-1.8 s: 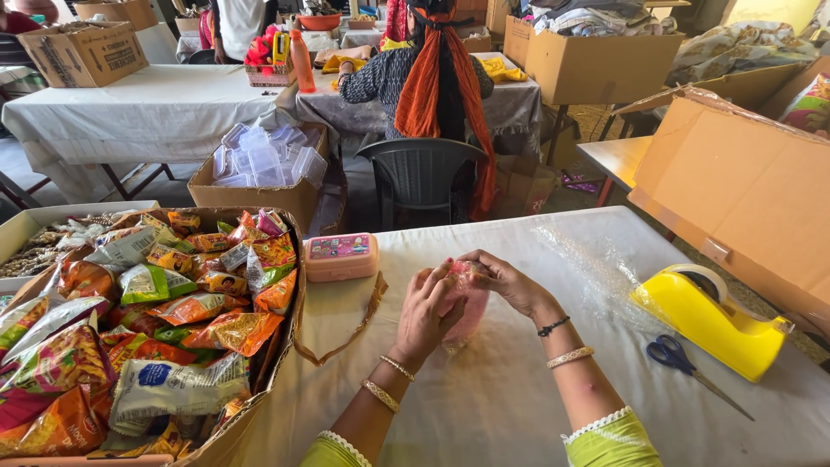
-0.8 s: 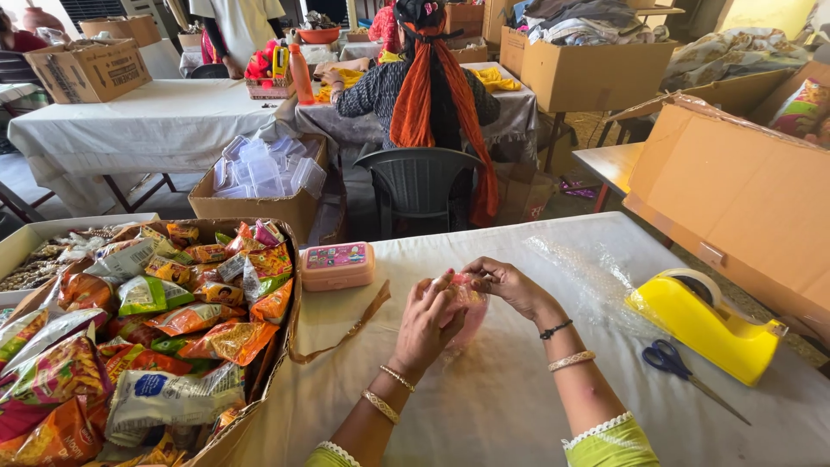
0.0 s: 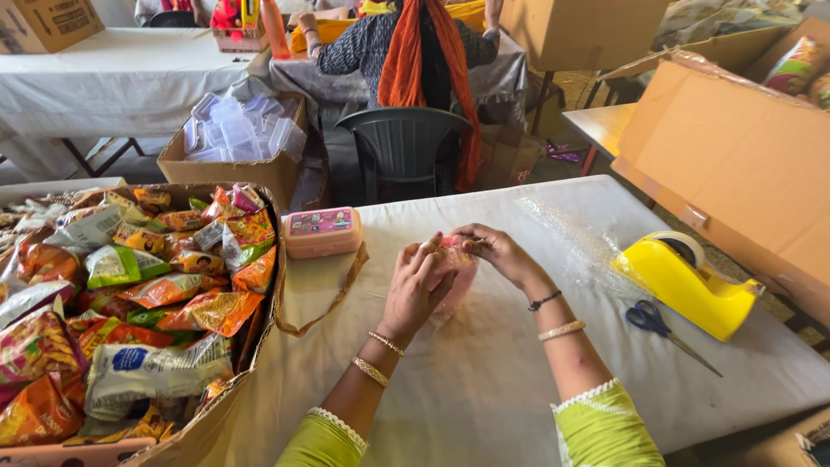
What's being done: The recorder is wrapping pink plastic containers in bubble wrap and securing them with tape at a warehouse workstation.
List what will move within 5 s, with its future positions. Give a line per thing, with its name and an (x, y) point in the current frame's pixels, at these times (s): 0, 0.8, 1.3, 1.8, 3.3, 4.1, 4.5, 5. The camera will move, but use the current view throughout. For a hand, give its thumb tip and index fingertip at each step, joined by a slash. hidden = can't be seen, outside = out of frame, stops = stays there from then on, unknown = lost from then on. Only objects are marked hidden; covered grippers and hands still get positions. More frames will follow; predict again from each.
right hand: (461, 247)/(451, 237) (740, 267)/(739, 267) (721, 261)/(720, 263) (750, 288)/(752, 289) (453, 239)/(460, 239) (456, 241)/(462, 240) (455, 243)/(457, 243) (457, 248)/(460, 227)

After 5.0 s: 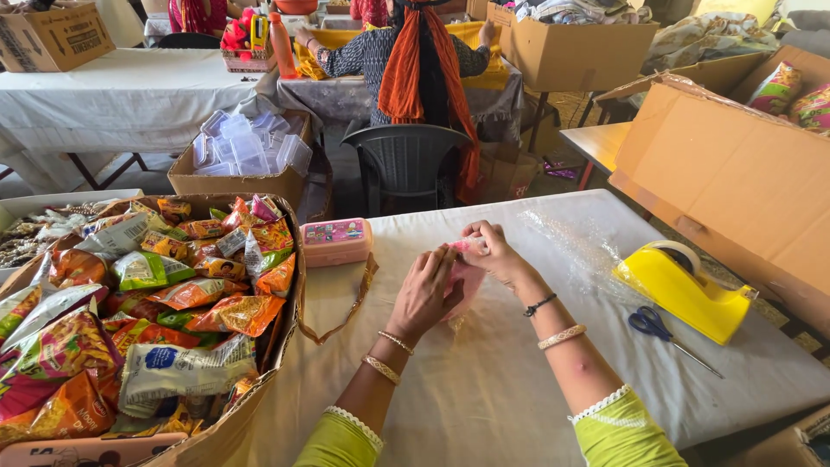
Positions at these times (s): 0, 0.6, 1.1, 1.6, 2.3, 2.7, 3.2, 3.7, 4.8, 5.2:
pink container in bubble wrap: (463, 279) (457, 281) (451, 281) (416, 233) (443, 272) (450, 280) (451, 284) (453, 289) stops
left hand: (457, 282)/(453, 245) (456, 283)/(451, 245) (460, 285)/(442, 231) (391, 237)/(373, 219) (448, 304)/(440, 268) (450, 287)/(434, 244) (457, 280)/(442, 247) (464, 279)/(456, 252) (449, 268)/(449, 251) (448, 270)/(452, 254)
right hand: (460, 255)/(464, 236) (458, 250)/(459, 245) (474, 251)/(457, 244) (506, 244)/(473, 234) (470, 256)/(465, 230) (452, 275)/(453, 252) (459, 271)/(458, 269) (465, 259)/(464, 255) (453, 272)/(464, 247) (451, 271)/(455, 261)

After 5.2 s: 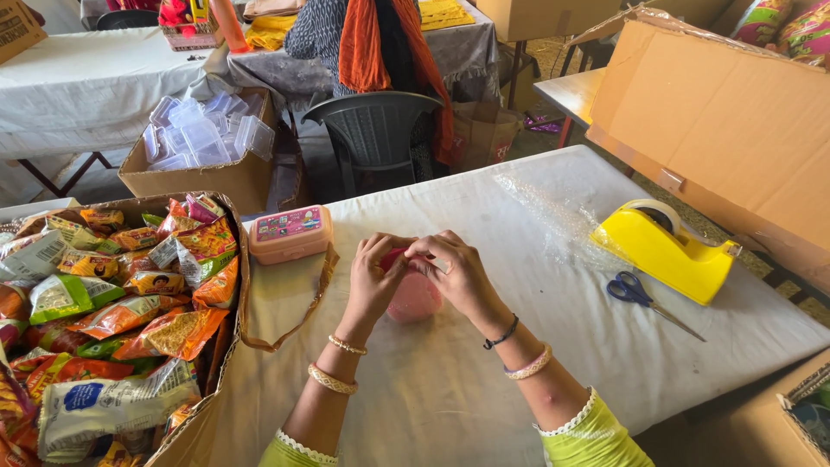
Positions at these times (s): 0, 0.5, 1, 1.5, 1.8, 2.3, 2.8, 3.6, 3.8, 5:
left hand: (409, 259)/(412, 242) (402, 251)/(407, 243) (394, 252)/(395, 239) (383, 232)/(369, 219) (368, 283)/(363, 252) (380, 252)/(377, 237) (379, 258)/(373, 254) (395, 256)/(387, 247) (398, 260)/(390, 234) (390, 267)/(405, 239)
right hand: (409, 262)/(411, 251) (407, 253)/(410, 238) (402, 260)/(408, 245) (404, 261)/(394, 245) (407, 260)/(390, 243) (407, 256)/(392, 240) (415, 253)/(397, 238) (420, 245)/(405, 234) (419, 248)/(405, 234) (425, 245)/(408, 229)

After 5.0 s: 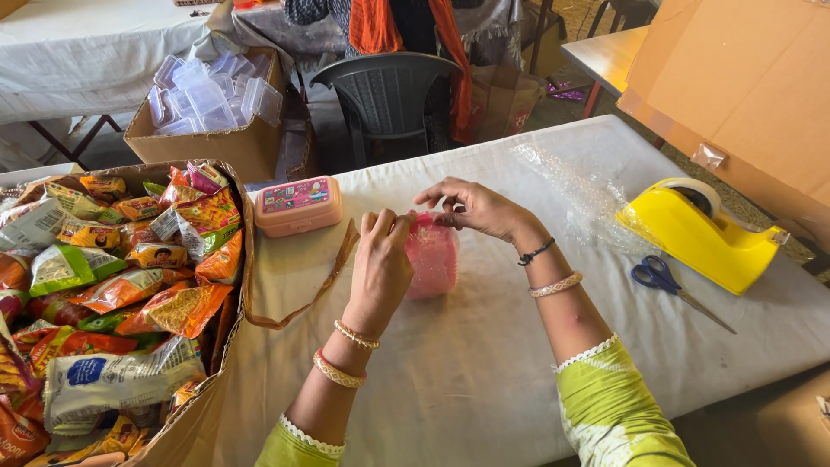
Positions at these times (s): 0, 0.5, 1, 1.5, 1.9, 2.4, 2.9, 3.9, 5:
left hand: (397, 245)/(413, 215) (392, 240)/(409, 214) (401, 244)/(417, 217) (432, 237)/(413, 223) (416, 234)/(406, 226) (420, 232)/(427, 205) (423, 239)/(433, 214) (424, 241)/(433, 224) (427, 245)/(433, 225)
right hand: (433, 222)/(416, 204) (426, 220)/(423, 216) (423, 229)/(423, 212) (422, 221)/(417, 208) (424, 226)/(422, 215) (422, 224)/(430, 198) (432, 232)/(438, 199) (438, 229)/(429, 222) (451, 227)/(435, 203)

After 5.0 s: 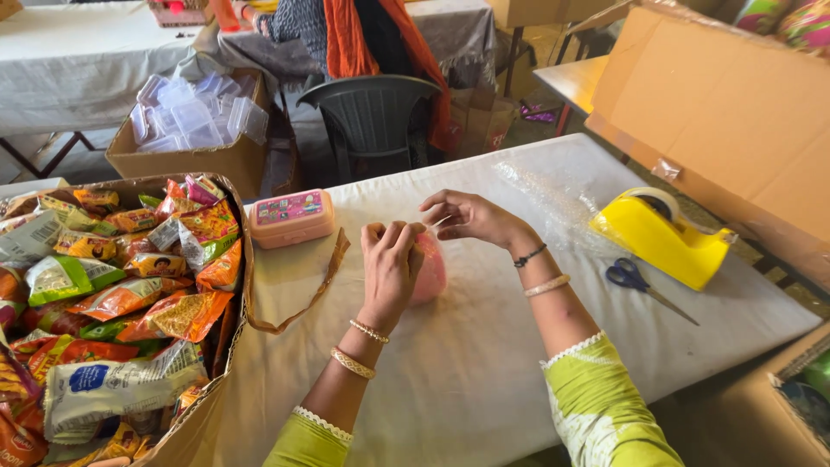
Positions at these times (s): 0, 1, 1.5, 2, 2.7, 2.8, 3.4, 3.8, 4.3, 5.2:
left hand: (416, 247)/(422, 229) (416, 247)/(420, 234) (415, 248)/(420, 234) (415, 252)/(418, 236) (416, 251)/(416, 235) (417, 250)/(416, 237) (418, 250)/(415, 240) (418, 254)/(421, 229) (420, 255)/(420, 233) (385, 235)/(386, 214)
right hand: (438, 232)/(422, 210) (704, 220)/(703, 221) (725, 220)/(725, 222) (726, 271)/(735, 271) (433, 235)/(432, 241) (427, 235)/(426, 243) (421, 234)/(422, 236) (425, 234)/(422, 232) (430, 237)/(419, 239) (407, 270)/(406, 232)

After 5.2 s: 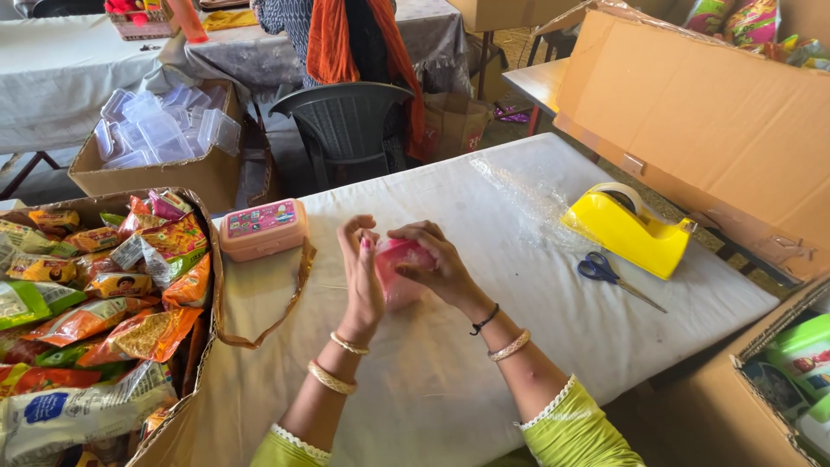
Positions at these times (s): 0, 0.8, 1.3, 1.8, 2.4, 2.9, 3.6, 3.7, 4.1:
left hand: (369, 240)/(369, 219) (392, 251)/(391, 244) (404, 265)/(404, 246) (402, 249)/(395, 233) (394, 245)/(395, 226) (396, 248)/(401, 234) stops
right hand: (392, 274)/(390, 235) (401, 254)/(399, 228) (410, 248)/(403, 236) (410, 249)/(401, 238) (408, 238)/(412, 224) (414, 245)/(406, 225) (413, 239)/(409, 227) (409, 248)/(409, 226) (408, 245)/(410, 229)

